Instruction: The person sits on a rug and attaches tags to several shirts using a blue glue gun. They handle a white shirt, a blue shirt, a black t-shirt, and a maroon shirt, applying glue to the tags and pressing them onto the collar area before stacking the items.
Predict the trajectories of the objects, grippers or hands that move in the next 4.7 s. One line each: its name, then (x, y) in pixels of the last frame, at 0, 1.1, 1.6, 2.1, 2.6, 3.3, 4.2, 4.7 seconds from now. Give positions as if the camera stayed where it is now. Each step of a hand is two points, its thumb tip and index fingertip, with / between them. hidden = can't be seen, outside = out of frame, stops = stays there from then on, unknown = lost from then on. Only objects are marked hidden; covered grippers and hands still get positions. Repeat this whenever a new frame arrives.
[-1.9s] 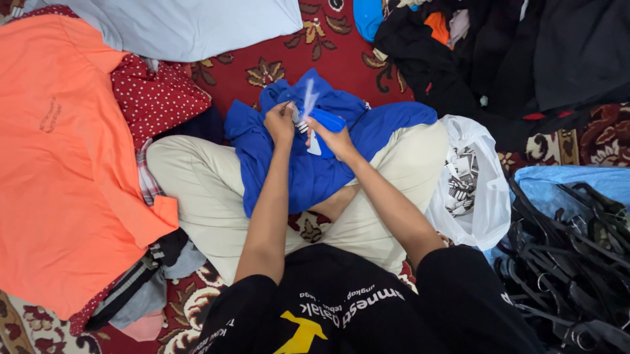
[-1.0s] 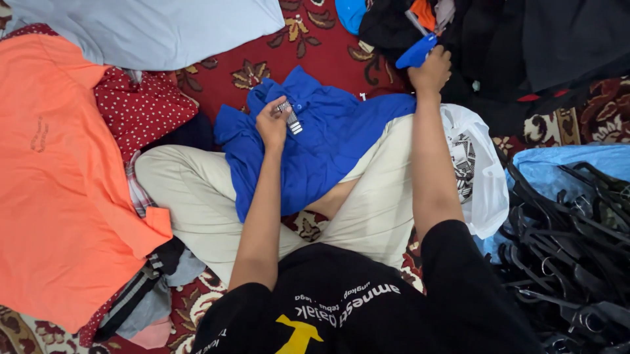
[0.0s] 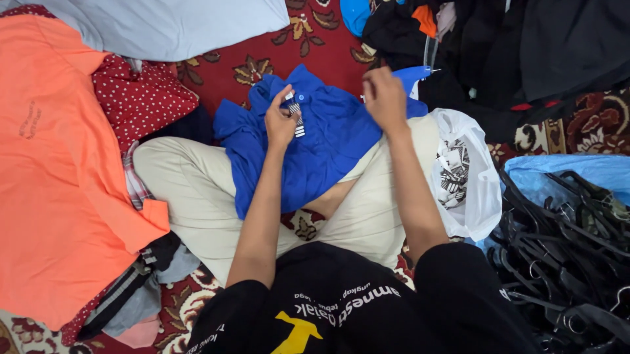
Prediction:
royal blue collared shirt: (310, 143) (301, 137) (299, 124) (298, 124) (300, 129) (296, 124) (292, 88) (290, 83)
striped paper hang tag: (296, 121) (307, 105) (308, 92) (302, 90) (297, 97) (295, 96) (293, 28) (293, 22)
left hand: (299, 115)/(290, 87) (257, 97)/(253, 93) (276, 114)/(265, 94) (294, 121)/(299, 102) (289, 121)/(296, 100) (246, 90)/(238, 87) (270, 106)/(259, 103) (247, 85)/(241, 96)
right hand: (366, 84)/(365, 79) (345, 79)/(349, 74) (318, 107)/(317, 91) (308, 103)/(312, 101) (308, 114)/(304, 111) (337, 79)/(344, 73) (332, 104)/(342, 105) (350, 86)/(345, 91)

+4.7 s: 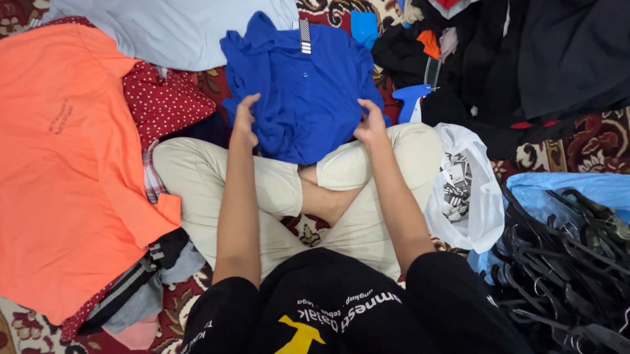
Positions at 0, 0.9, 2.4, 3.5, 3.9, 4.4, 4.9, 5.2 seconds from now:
royal blue collared shirt: (300, 93) (280, 94) (231, 43) outside outside outside outside outside
striped paper hang tag: (305, 36) hidden hidden outside hidden hidden hidden hidden
left hand: (259, 94)/(252, 104) (195, 100)/(168, 80) outside (135, 25)/(104, 4) (148, 41)/(153, 31) (120, 41)/(134, 33) (170, 47)/(168, 19) (178, 62)/(179, 40)
right hand: (358, 98)/(352, 103) (368, 101)/(373, 71) outside outside (288, 53)/(295, 36) (302, 14)/(299, 5) (277, 42)/(261, 5) (280, 51)/(271, 26)

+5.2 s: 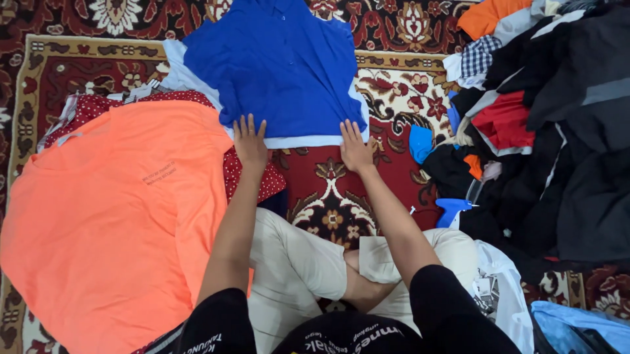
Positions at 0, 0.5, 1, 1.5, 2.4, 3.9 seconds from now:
dark gray printed t-shirt: (583, 84) (583, 84) (583, 84) (583, 84) (584, 191) (507, 173)
left hand: (260, 140)/(264, 123) (281, 157)/(278, 142) (378, 179)/(380, 174) (510, 218)/(523, 208) (557, 218)/(549, 212) (504, 200)/(500, 194)
right hand: (343, 144)/(341, 124) (340, 171)/(346, 151) (427, 180)/(431, 169) (582, 227)/(603, 211) outside (585, 203)/outside

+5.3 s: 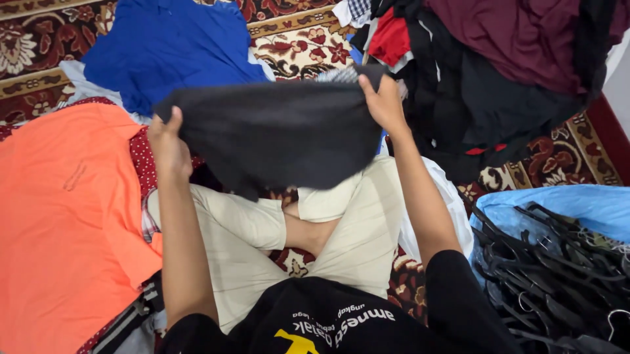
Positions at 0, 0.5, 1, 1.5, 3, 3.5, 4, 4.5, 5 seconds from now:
dark gray printed t-shirt: (276, 133) (273, 138) (281, 166) (288, 176) (294, 175) stops
left hand: (176, 109)/(171, 101) (195, 163)/(180, 153) (212, 193)/(205, 178) (277, 178)/(268, 155) (285, 138)/(282, 134) (284, 135)/(279, 135) (285, 133)/(281, 134) (291, 140)/(284, 138) (288, 138)/(284, 138)
right hand: (363, 78)/(365, 81) (350, 135)/(367, 117) (357, 166)/(357, 165) (309, 165)/(305, 143) (303, 167)/(302, 143) stops

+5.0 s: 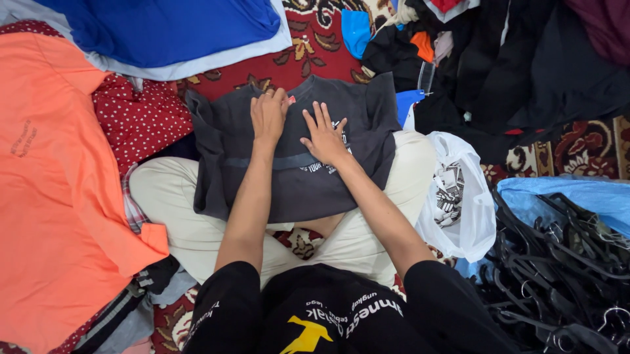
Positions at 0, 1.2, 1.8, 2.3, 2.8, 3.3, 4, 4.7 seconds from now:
left hand: (288, 103)/(283, 102) (281, 104)/(283, 94) (284, 104)/(285, 100) (285, 98)/(285, 90) (300, 116)/(298, 108) (301, 114)/(300, 107) (293, 109)/(291, 100) (272, 118)/(272, 110)
right hand: (303, 140)/(305, 112) (303, 139)/(305, 111) (302, 139)/(305, 111) (304, 123)/(301, 105) (303, 117)/(303, 114) (303, 117)/(303, 114) (305, 112)/(307, 111) outside

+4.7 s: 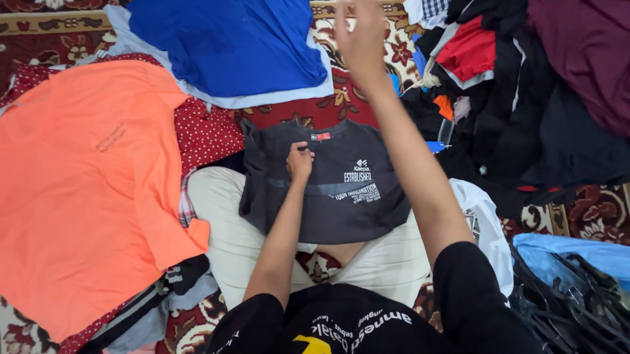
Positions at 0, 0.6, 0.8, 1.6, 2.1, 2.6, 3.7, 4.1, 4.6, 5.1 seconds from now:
striped paper hang tag: hidden hidden hidden hidden hidden (470, 228) (335, 160) (331, 153) stops
left hand: (305, 151)/(305, 144) (318, 158)/(319, 142) (320, 160)/(318, 142) (320, 157)/(324, 142) (318, 157)/(323, 143) (317, 155)/(316, 141) (317, 130)/(318, 133) (318, 133)/(318, 133) (324, 139)/(323, 142) (327, 144)/(324, 143)
right hand: (331, 20)/(328, 8) (330, 169)/(328, 145) (331, 177)/(338, 156) (461, 212)/(458, 215) (451, 199)/(467, 200) (459, 207)/(481, 209) (337, 152)/(338, 147) (338, 144)/(337, 141) stops

